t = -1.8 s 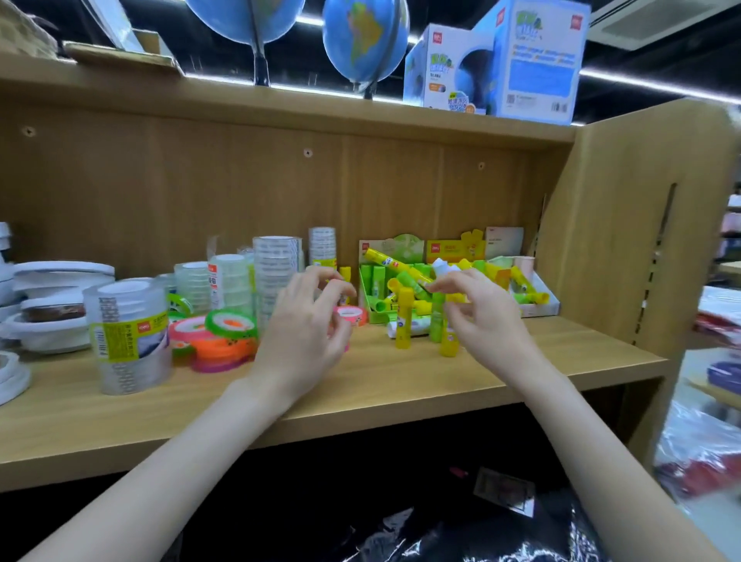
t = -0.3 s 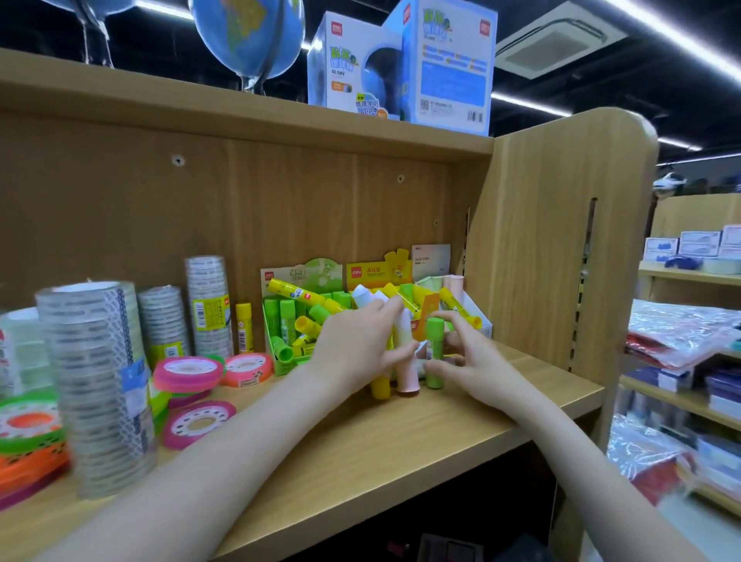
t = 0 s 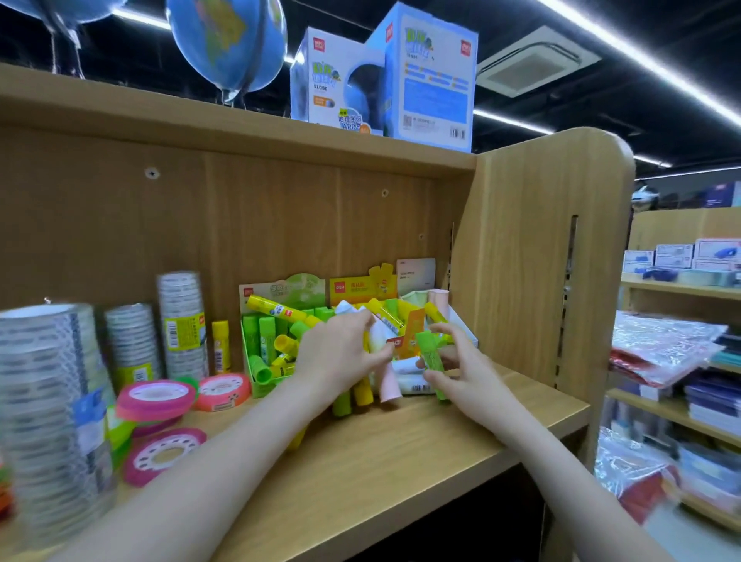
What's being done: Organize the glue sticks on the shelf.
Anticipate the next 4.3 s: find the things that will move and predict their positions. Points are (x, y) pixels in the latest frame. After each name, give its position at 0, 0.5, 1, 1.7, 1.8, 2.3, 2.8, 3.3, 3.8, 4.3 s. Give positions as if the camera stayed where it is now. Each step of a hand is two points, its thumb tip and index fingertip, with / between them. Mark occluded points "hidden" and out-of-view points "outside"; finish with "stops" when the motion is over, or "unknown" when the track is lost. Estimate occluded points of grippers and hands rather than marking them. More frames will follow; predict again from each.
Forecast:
green glue stick: (433, 364) (418, 368) (416, 389) (441, 382) (439, 384) (427, 394) (438, 388) (448, 382) (458, 377) (458, 377)
pale pink glue stick: (384, 365) (367, 372) (386, 370) (410, 368) (409, 365) (376, 359) (376, 359) hidden hidden hidden
yellow glue stick: (362, 380) (352, 382) hidden hidden hidden (391, 385) (404, 383) (433, 387) (435, 376) (435, 376)
green glue stick: (342, 400) (333, 399) (364, 418) (387, 418) (387, 418) (387, 418) (396, 407) (425, 398) stops
yellow glue stick: (298, 437) (298, 437) hidden hidden hidden (326, 429) (356, 419) hidden hidden hidden
white glue stick: (275, 421) (275, 421) (275, 421) (297, 413) (291, 411) (297, 407) (302, 404) stops
pale green glue stick: (412, 384) (412, 384) (413, 375) (449, 370) (447, 373) (451, 373) (455, 373) (460, 372) stops
yellow glue stick: (437, 315) (437, 315) (437, 315) (437, 315) (437, 315) (437, 315) (437, 315) (437, 315) (437, 318) (474, 324)
left hand: (394, 336)/(373, 320) (366, 341)/(341, 334) (392, 365)/(394, 350) (416, 365)/(412, 359) (421, 362)/(411, 355) (345, 378)/(339, 355) (375, 409)/(373, 359) (442, 393)/(426, 361) (442, 390)/(440, 363) (447, 392)/(441, 363)
right hand: (422, 373)/(422, 331) (428, 372)/(408, 344) (409, 393)/(409, 356) (442, 383)/(435, 352) (434, 383)/(432, 348) (388, 415)/(394, 363) (402, 387)/(402, 360) (453, 378)/(440, 364) (431, 343)/(426, 326) (475, 326)/(486, 318)

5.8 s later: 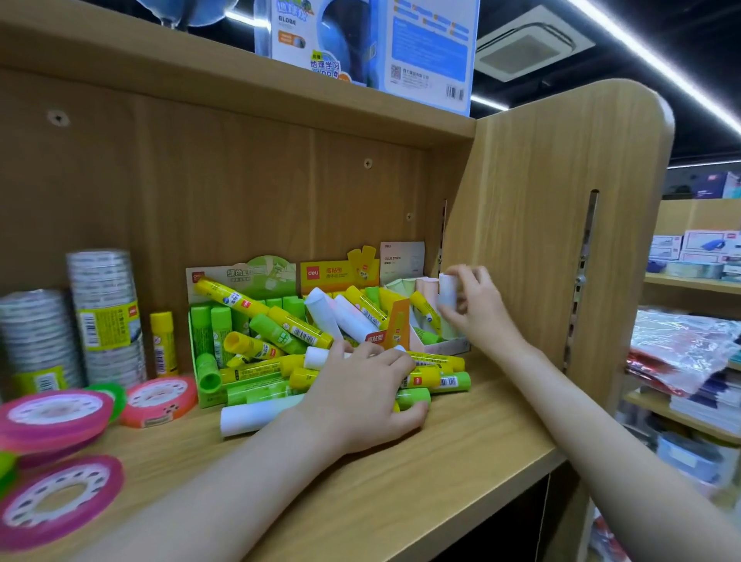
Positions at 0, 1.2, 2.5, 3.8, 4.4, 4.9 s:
right hand: (440, 305)/(441, 278) (419, 354)/(424, 343) (442, 290)/(445, 280) (475, 285)/(455, 284) (415, 296)/(401, 281) (447, 293)/(451, 280)

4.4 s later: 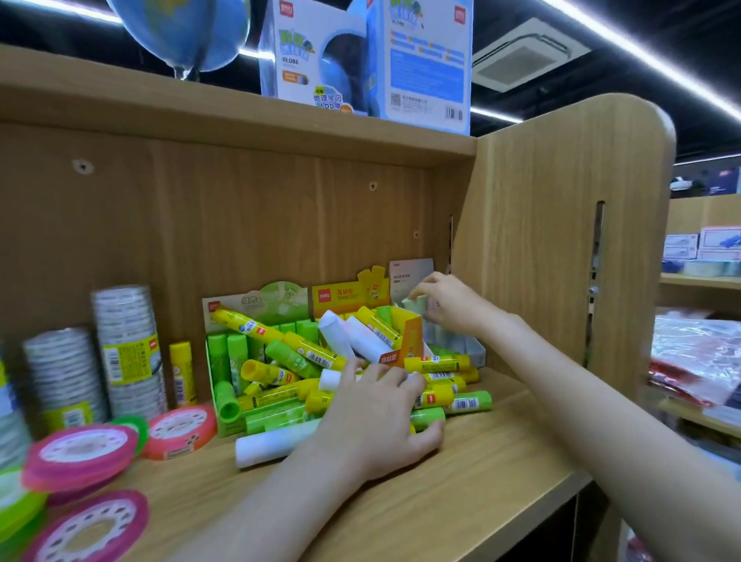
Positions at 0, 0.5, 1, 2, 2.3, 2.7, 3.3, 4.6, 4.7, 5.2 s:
green glue stick: (463, 403) (463, 403) (463, 403) (463, 403) (463, 403) (451, 416) (463, 422) stops
white glue stick: hidden hidden hidden (405, 383) (414, 381) (420, 380) (461, 315) (433, 320) stops
left hand: (444, 421)/(420, 380) (445, 422)/(426, 374) (445, 424)/(425, 376) (420, 422)/(384, 403) (414, 426)/(382, 410) (420, 422)/(390, 389) (411, 416)/(437, 355) (417, 409)/(430, 352) stops
right hand: (426, 314)/(411, 299) (458, 309)/(461, 296) (486, 296)/(472, 298) (414, 377)/(395, 369) (418, 383)/(395, 372) (427, 381)/(407, 371) (477, 310)/(491, 288) (428, 300)/(431, 296) (429, 299)/(432, 296) (439, 298)/(429, 290)

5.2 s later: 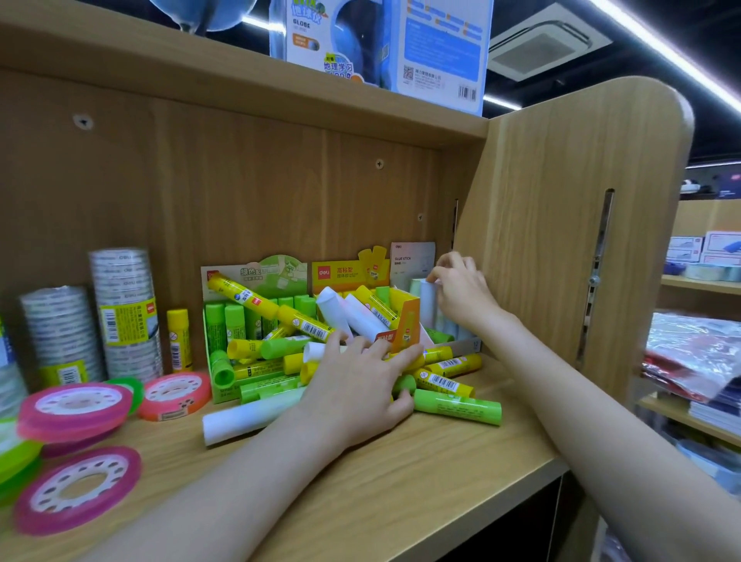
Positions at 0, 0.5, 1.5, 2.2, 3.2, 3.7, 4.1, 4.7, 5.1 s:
green glue stick: (457, 407) (443, 397) (426, 391) stops
white glue stick: (333, 313) (333, 313) (338, 307) (442, 299) hidden hidden (439, 305) stops
white glue stick: (365, 319) (365, 319) (365, 319) (365, 319) (365, 319) (363, 278) (458, 297) (450, 315) (452, 316)
left hand: (412, 385)/(426, 333) (416, 388)/(424, 333) (427, 402)/(426, 358) (426, 402)/(420, 352) (425, 400)/(414, 344) stops
right hand: (438, 282)/(429, 275) (451, 406)/(445, 388) (343, 309)/(349, 293) (443, 278)/(447, 276) (393, 271)/(382, 256) (364, 274)/(367, 249) (450, 302)/(465, 292) (447, 295)/(451, 284) (453, 296)/(453, 277)

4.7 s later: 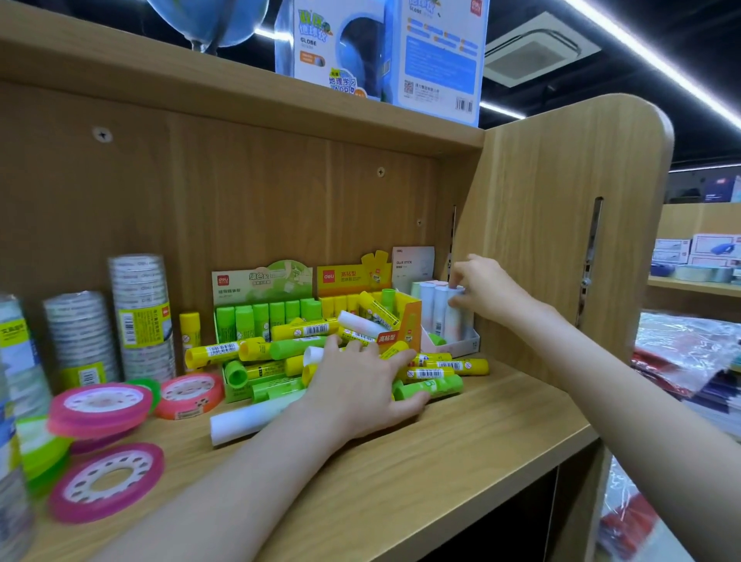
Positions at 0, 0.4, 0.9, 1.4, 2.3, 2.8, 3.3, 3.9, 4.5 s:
white glue stick: (454, 315) (454, 316) (439, 320) stops
white glue stick: (362, 326) (362, 326) (362, 326) (362, 326) (367, 321) (397, 269) (442, 279) (416, 291) (428, 292)
green glue stick: (435, 340) (435, 340) (435, 331) (452, 322) (412, 351) stops
left hand: (432, 393)/(417, 344) (429, 394)/(415, 344) (432, 397)/(415, 344) (430, 397)/(414, 329) (427, 392)/(392, 361) (429, 393)/(395, 358) stops
right hand: (448, 298)/(451, 286) (453, 298)/(453, 280) (430, 330)/(435, 327) (475, 301)/(471, 299) (356, 314)/(331, 309) (402, 251)/(402, 246) (431, 284)/(429, 278) (423, 282)/(414, 280) (416, 295)/(416, 282)

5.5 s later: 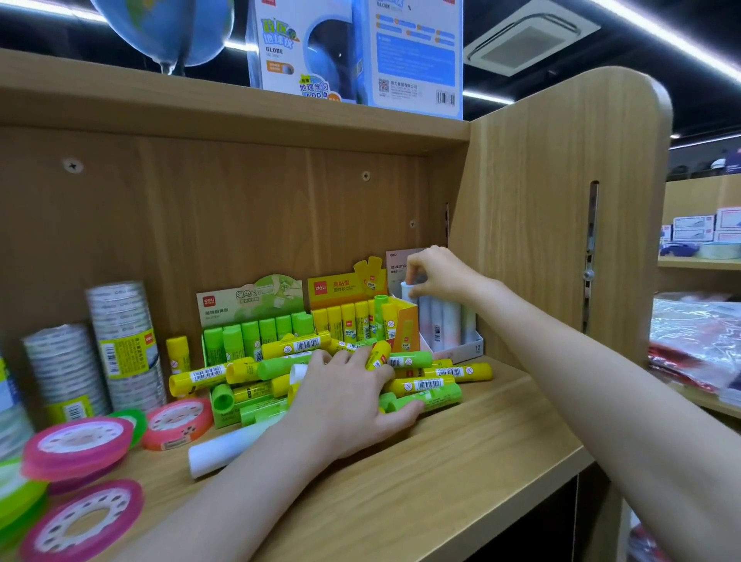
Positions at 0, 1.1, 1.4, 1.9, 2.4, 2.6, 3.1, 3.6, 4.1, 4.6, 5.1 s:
right hand: (408, 296)/(410, 285) (399, 291)/(406, 289) (404, 286)/(402, 289) (401, 287)/(401, 290) (404, 292)/(406, 288) (408, 291)/(412, 288) (411, 288)/(414, 286) (413, 292)/(415, 289) (412, 297)/(400, 285) (423, 296)/(409, 283) (412, 300)/(401, 288)

